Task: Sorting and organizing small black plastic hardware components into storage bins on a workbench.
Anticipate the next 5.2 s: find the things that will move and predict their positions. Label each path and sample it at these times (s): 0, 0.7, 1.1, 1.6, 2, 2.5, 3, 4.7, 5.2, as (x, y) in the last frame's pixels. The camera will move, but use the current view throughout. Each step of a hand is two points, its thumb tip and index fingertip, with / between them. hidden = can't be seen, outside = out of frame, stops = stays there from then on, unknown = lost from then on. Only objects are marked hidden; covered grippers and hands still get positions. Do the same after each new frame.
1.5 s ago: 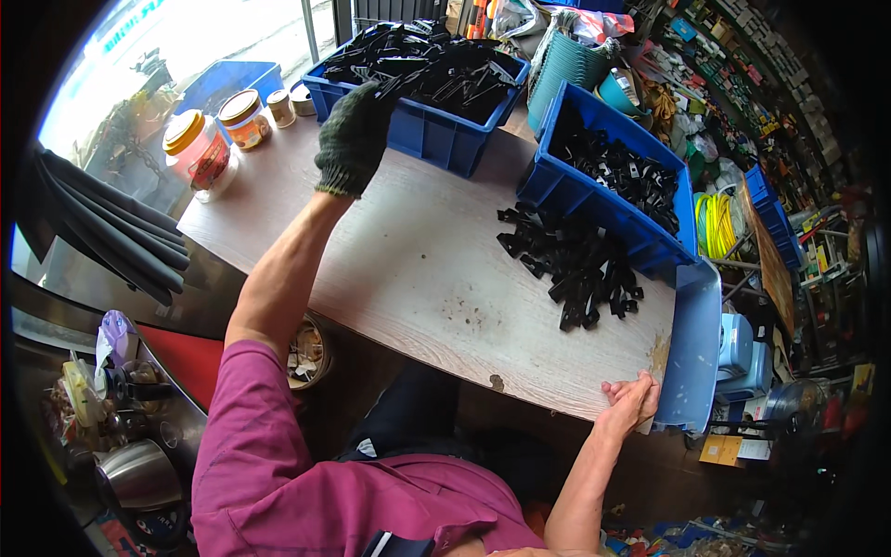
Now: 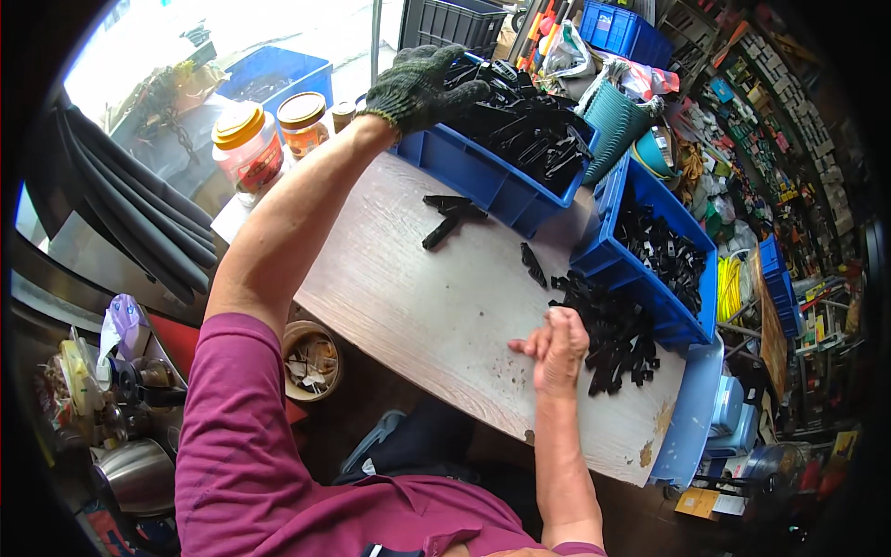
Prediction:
second handful of black plastic parts: hidden (473, 99) (474, 106) (430, 102) (418, 181) (409, 189) stops
third handful of black plastic parts: hidden hidden hidden hidden hidden hidden hidden (509, 119) (474, 114)
left hand: (482, 91)/(463, 50) (484, 92)/(475, 77) (484, 100)/(481, 84) (438, 115)/(435, 93) (415, 177)/(412, 155) (399, 231)/(377, 191) (471, 156)/(473, 116) (504, 109)/(508, 93) (475, 100)/(472, 82)

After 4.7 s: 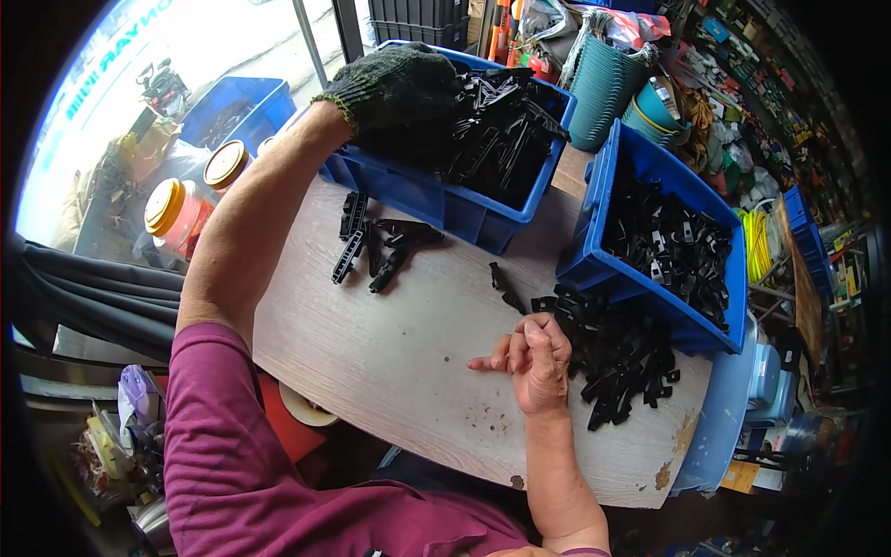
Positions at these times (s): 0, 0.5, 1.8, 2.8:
third handful of black plastic parts: (445, 111) (385, 124) (367, 232) (367, 232)
left hand: (443, 99)/(447, 76) (395, 101)/(385, 79) (412, 142)/(400, 81) (373, 136)/(367, 90)

